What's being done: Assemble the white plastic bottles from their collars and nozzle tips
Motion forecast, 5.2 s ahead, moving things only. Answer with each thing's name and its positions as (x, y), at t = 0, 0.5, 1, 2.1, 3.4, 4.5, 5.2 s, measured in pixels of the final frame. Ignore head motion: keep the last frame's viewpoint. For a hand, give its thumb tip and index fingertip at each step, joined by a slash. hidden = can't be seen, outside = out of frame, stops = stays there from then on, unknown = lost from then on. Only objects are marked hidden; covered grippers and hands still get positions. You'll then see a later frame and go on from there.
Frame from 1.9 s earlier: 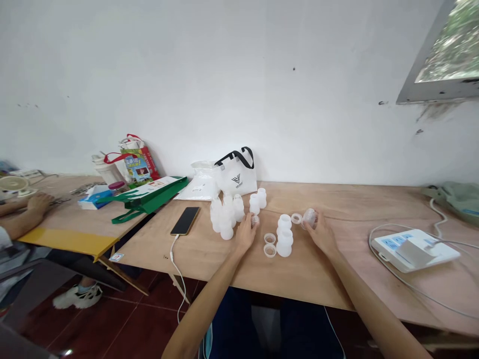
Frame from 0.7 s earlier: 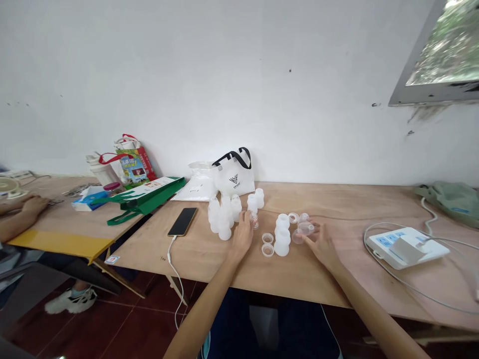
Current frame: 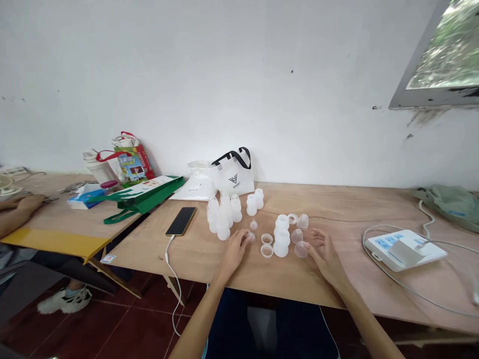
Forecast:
clear nozzle tip: hidden (252, 239) (254, 248) stops
left hand: (249, 237)/(251, 236) (247, 236)/(251, 230) (254, 248)/(254, 248) (247, 242)/(250, 241) (247, 242)/(251, 240) (250, 239)/(251, 235) (253, 255)/(265, 253)
right hand: (306, 243)/(312, 231) (305, 237)/(309, 227) (309, 236)/(305, 231) (306, 247)/(299, 239) (303, 246)/(297, 238) (306, 241)/(301, 231) (272, 272)/(265, 271)

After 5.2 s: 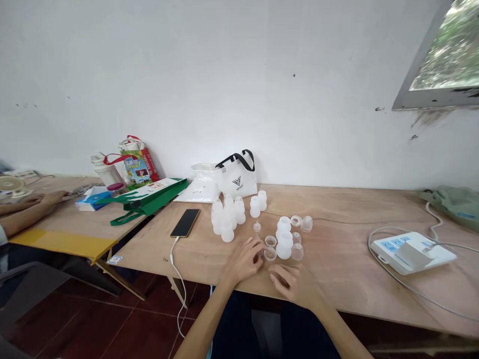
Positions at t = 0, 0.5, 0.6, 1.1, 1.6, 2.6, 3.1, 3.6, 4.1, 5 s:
clear nozzle tip: (260, 248) (261, 246) (261, 245) (259, 244) (261, 247) (266, 257) (267, 257) (266, 259) (264, 253) (263, 254)
left hand: (257, 257)/(270, 255) (261, 248)/(269, 246) (260, 248)/(268, 247) (258, 243)/(264, 243) (264, 248)/(264, 243) (270, 256)/(271, 252) (269, 254)/(271, 252) (268, 258)/(265, 255) (263, 253)/(260, 251) (263, 253)/(259, 251)
right hand: (276, 274)/(269, 272) (277, 261)/(272, 258) (277, 261)/(273, 258) (276, 258)/(273, 257) (275, 259)/(271, 258) (272, 265)/(268, 259) (271, 264)/(268, 258) (272, 264)/(265, 258) (269, 258)/(265, 250) (268, 260)/(264, 252)

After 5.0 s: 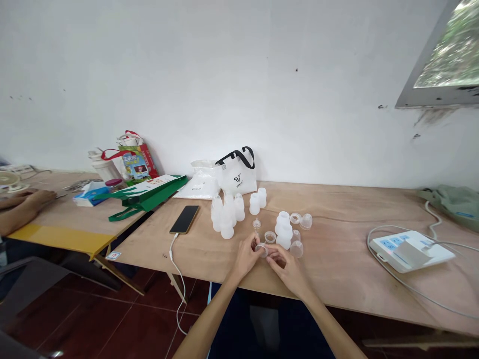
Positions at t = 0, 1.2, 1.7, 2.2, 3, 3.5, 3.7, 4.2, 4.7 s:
white plastic bottle: (284, 237) (284, 237) (284, 237) (284, 237) (282, 238) (280, 249) stops
translucent collar ring: (262, 250) (267, 246) (270, 244) (267, 239) (264, 235) (262, 232) (264, 236) stops
clear nozzle tip: (262, 251) (267, 246) (270, 242) (267, 232) (266, 229) (258, 227) (261, 233) (259, 239) (261, 236)
left hand: (262, 250)/(259, 248) (271, 248)/(266, 245) (268, 242)/(271, 239) (265, 240)/(266, 233) (264, 241)/(264, 234) (261, 239)/(253, 226) (266, 245)/(261, 226) (267, 243)/(262, 237) (268, 248)/(261, 230)
right hand: (268, 257)/(263, 249) (272, 250)/(271, 244) (274, 249)/(275, 245) (276, 250)/(271, 244) (282, 243)/(289, 233) (277, 254)/(279, 241) (276, 253)/(277, 239) (279, 254)/(274, 244) (280, 253)/(279, 240)

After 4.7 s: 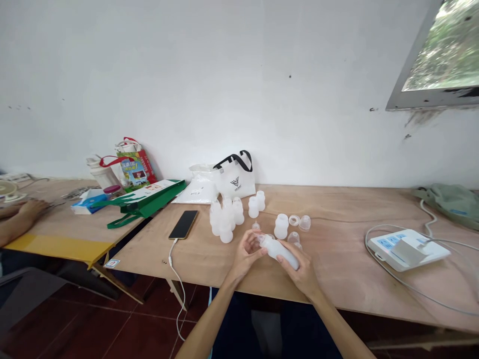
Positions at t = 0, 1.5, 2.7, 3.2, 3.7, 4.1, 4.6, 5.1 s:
white plastic bottle: (281, 253) (280, 255) (304, 237) (288, 246) (298, 251) (289, 256) (276, 255) (220, 225)
translucent collar ring: (265, 241) (264, 243) (290, 227) (276, 235) (279, 244) (271, 245) (265, 238) (206, 216)
clear nozzle tip: (260, 238) (260, 240) (285, 223) (271, 229) (271, 242) (263, 242) (261, 232) (201, 211)
clear dome cap: (296, 250) (296, 250) (296, 250) (273, 254) (264, 241) (262, 242) (260, 233) (202, 212)
left hand: (267, 251)/(260, 233) (265, 246)/(259, 231) (269, 244)/(268, 242) (278, 258)/(276, 246) (265, 240)/(259, 235) (267, 247)/(261, 237) (272, 245)/(267, 229) (212, 219)/(200, 209)
right hand: (280, 256)/(278, 242) (277, 257)/(275, 243) (301, 244)/(301, 230) (287, 249)/(285, 240) (296, 258)/(293, 241) (285, 260)/(284, 244) (276, 254)/(266, 252) (274, 253)/(274, 263)

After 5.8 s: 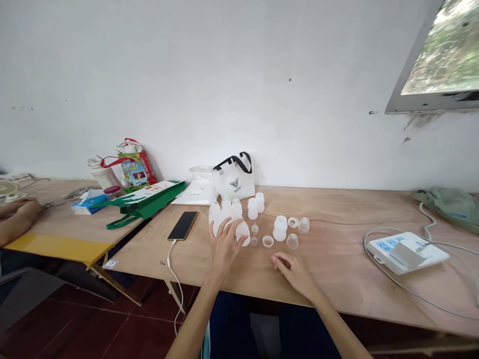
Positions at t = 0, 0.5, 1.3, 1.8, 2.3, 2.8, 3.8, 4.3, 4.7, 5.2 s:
white plastic bottle: (241, 231) (240, 226) (239, 222) (237, 226) stops
left hand: (244, 232)/(245, 221) (241, 219)/(242, 210) (245, 219)/(247, 207) (270, 259)/(271, 258) (271, 258)/(272, 255) (271, 259)/(272, 256) (271, 259)/(272, 255) (271, 259)/(271, 256) (259, 250)/(262, 242) (257, 244)/(263, 240)
right hand: (273, 256)/(273, 268) (273, 257)/(273, 268) (273, 257)/(272, 267) (284, 255)/(282, 254) (283, 255)/(281, 255) (283, 256)/(281, 255) (283, 255)/(282, 255) (282, 255)/(282, 256) (283, 255)/(280, 254) (279, 259)/(274, 251)

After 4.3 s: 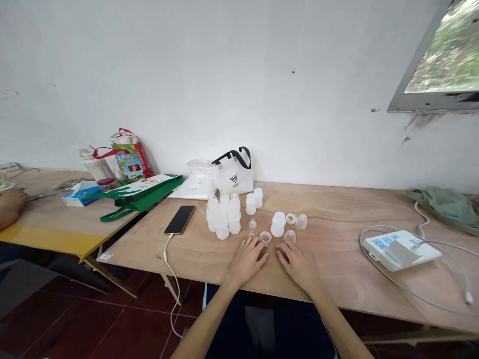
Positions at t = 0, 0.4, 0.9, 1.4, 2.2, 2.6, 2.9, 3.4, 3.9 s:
translucent collar ring: (266, 237) (266, 237) (269, 239) (265, 235) (268, 247) (269, 251) (271, 249) (267, 253) (263, 247)
clear nozzle tip: (251, 235) (252, 236) (258, 238) (261, 241) (264, 245) (267, 251) (270, 249) (267, 253) (263, 245)
left hand: (268, 255)/(268, 252) (256, 246)/(259, 238) (254, 240)/(260, 236) (260, 240)/(263, 241) (264, 243)/(266, 242) (267, 247)/(264, 247) (268, 247)/(265, 250) (268, 250)/(264, 257) (262, 248)/(258, 249)
right hand: (279, 251)/(278, 252) (280, 251)/(277, 250) (275, 255)/(271, 247) (273, 255)/(267, 245) (268, 252)/(270, 253) (268, 256)/(265, 249) (269, 253)/(267, 243) (265, 261)/(265, 251) (267, 253)/(263, 246)

